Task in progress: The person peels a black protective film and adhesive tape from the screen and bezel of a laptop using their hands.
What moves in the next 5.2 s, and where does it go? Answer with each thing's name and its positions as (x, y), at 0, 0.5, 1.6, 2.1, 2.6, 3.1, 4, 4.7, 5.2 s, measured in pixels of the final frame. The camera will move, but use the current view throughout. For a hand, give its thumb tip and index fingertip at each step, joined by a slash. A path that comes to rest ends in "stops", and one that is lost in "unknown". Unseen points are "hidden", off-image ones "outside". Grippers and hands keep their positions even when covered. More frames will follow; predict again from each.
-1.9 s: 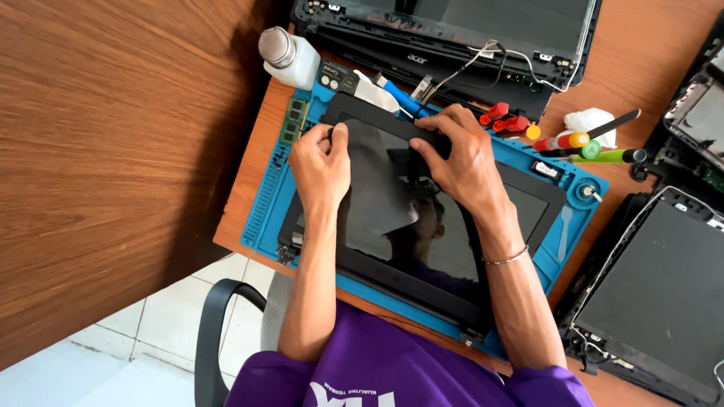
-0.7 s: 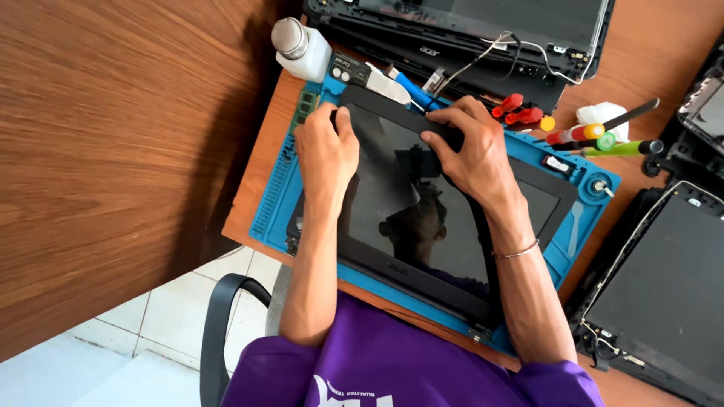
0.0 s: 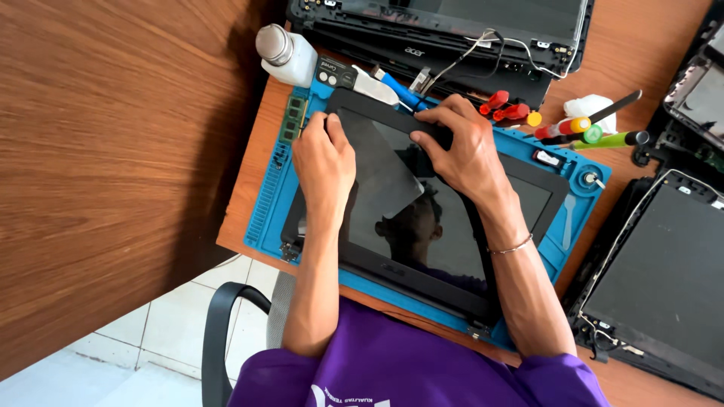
black protective film: (382, 167) (384, 168) (392, 170) (392, 171) (400, 173) (397, 170) (394, 172) (406, 178) (406, 170)
left hand: (334, 113)/(336, 136) (335, 112)/(334, 135) (338, 123)/(340, 144) (341, 119)/(341, 139) (350, 115)/(354, 135) (355, 125)/(355, 143) (352, 121)/(349, 129) (364, 123)/(362, 131) (356, 119)/(355, 130)

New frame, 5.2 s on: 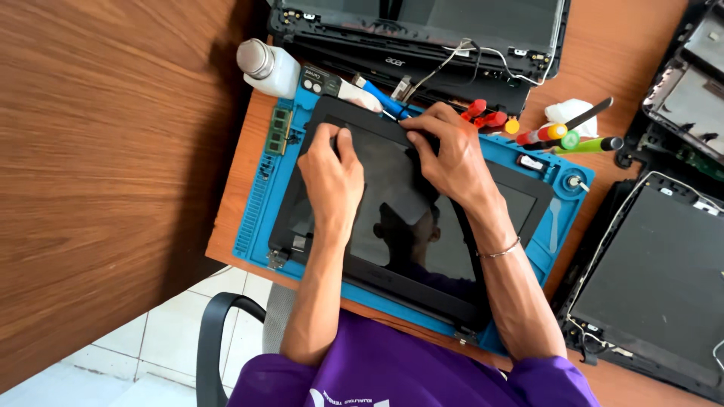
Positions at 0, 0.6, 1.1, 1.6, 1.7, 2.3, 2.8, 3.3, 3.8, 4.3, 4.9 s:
black protective film: (396, 175) (403, 189) (399, 189) (401, 185) (393, 186) (385, 180) (381, 179) (382, 179) (379, 177) (385, 174) (379, 178)
left hand: (344, 126)/(344, 137) (364, 131)/(364, 135) (360, 138)/(351, 153) (360, 128)/(355, 142) (356, 123)/(352, 140) (340, 118)/(338, 135) (341, 115)/(337, 130) (345, 117)/(340, 130) (333, 117)/(332, 130) (339, 116)/(336, 132) (342, 122)/(338, 127)
right hand: (411, 135)/(405, 122) (412, 136)/(405, 121) (411, 133)/(405, 121) (411, 135)/(407, 121) (404, 144)/(408, 123) (384, 139)/(393, 117) (379, 131)/(382, 108) (385, 132)/(386, 110) (378, 138)/(379, 111) (389, 127)/(385, 116) (374, 130)/(377, 110)

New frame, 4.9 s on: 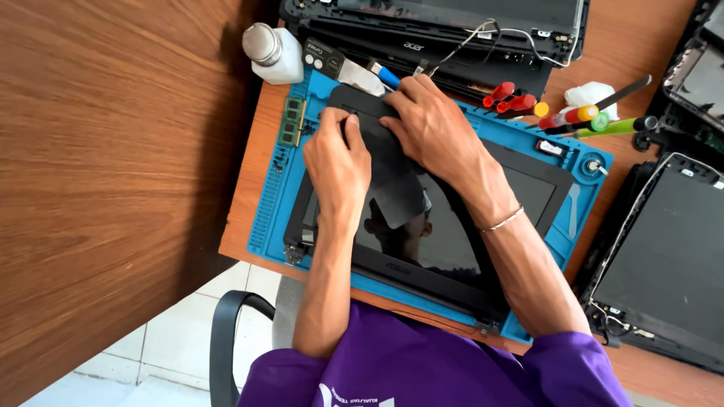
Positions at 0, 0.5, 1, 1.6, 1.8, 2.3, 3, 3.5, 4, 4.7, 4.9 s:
black protective film: (391, 173) (389, 173) (390, 171) (379, 171) (380, 171) (381, 167) (374, 169) (387, 174) (395, 169) (407, 178) (382, 192)
left hand: (353, 116)/(348, 121) (356, 113)/(355, 116) (353, 112)/(349, 118) (340, 113)/(337, 123) (340, 114)/(337, 124) (325, 110)/(327, 120) (335, 111)/(332, 114) (334, 115)/(333, 122) (343, 117)/(343, 127) (362, 131)/(362, 139) (340, 142)/(338, 142)

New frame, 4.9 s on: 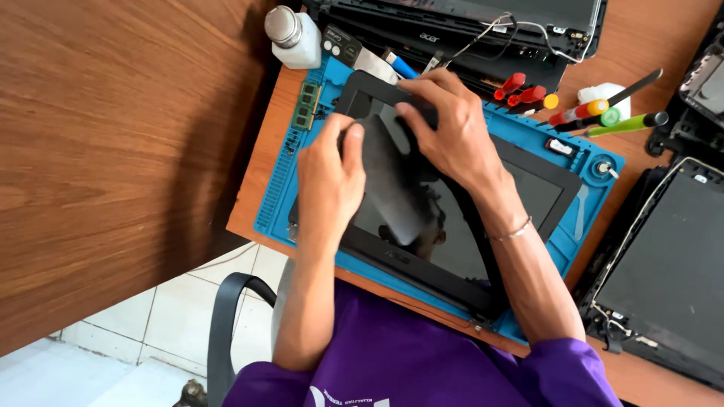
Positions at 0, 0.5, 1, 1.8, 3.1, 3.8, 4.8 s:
black protective film: (394, 181) (364, 180) (345, 160) (343, 161) (352, 161) (342, 154) (349, 157)
left hand: (356, 128)/(353, 128) (313, 149)/(303, 141) (302, 154)/(297, 149) (303, 155)/(300, 147) (303, 63)/(270, 37) (290, 130)/(286, 127) (303, 158)/(303, 142)
right hand: (401, 108)/(403, 85) (376, 142)/(388, 128) (352, 112)/(369, 105) (341, 111)/(362, 96) (359, 108)/(371, 99) (359, 104)/(370, 98) (357, 98)/(366, 94)

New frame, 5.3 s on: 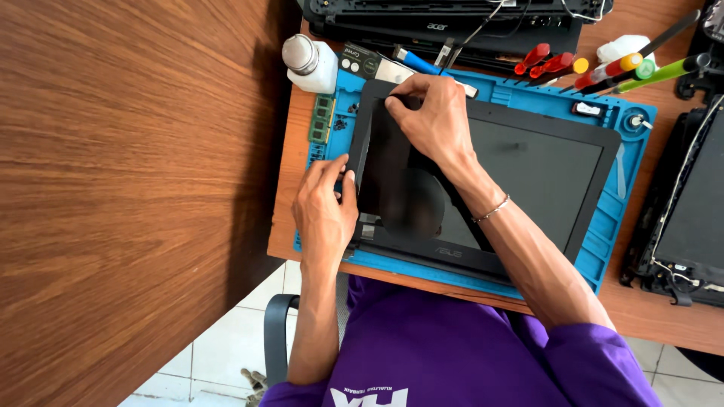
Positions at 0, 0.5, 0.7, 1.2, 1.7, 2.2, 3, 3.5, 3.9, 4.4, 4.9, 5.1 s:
black protective film: (387, 161) (396, 172) (397, 178) (383, 187) (382, 186) (401, 174) (408, 168) (405, 177) (407, 173) (397, 185) (395, 204) (399, 198)
left hand: (349, 173)/(346, 157) (349, 173)/(345, 156) (349, 172)/(345, 155) (348, 173)/(345, 155) (347, 173)/(344, 155) (349, 172)/(344, 154) (347, 173)/(344, 156) (346, 174)/(343, 156) (353, 185)/(344, 166) stops
right hand: (390, 99)/(397, 92) (387, 115)/(389, 106) (372, 124)/(384, 111) (373, 130)/(378, 124) (373, 129)/(379, 125) (364, 121)/(370, 113) (383, 122)/(391, 103) (379, 129)/(384, 116) (380, 126)/(381, 113) (374, 138)/(377, 124) (372, 158)/(372, 144) (372, 152)/(370, 139)

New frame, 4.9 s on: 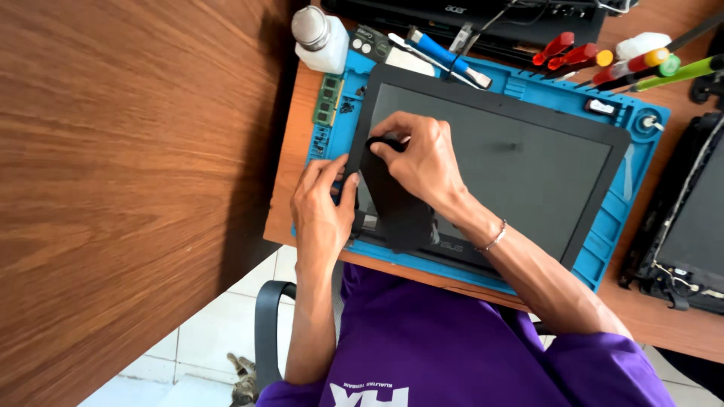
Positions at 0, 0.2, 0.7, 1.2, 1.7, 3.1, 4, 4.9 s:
black protective film: (398, 194) (403, 189) (399, 183) (399, 169) (398, 162) (399, 161) (394, 142) (392, 135)
left hand: (353, 176)/(344, 157) (354, 176)/(347, 157) (352, 177)/(343, 158) (352, 177)/(344, 158) (352, 177)/(343, 158) (357, 161)/(346, 153) stops
right hand: (377, 146)/(377, 132) (376, 140)/(375, 127) (376, 133)/(376, 120) (382, 116)/(385, 107) (384, 105)/(388, 95) (379, 106)/(387, 101) (383, 76)/(393, 72) (391, 63)/(402, 61)

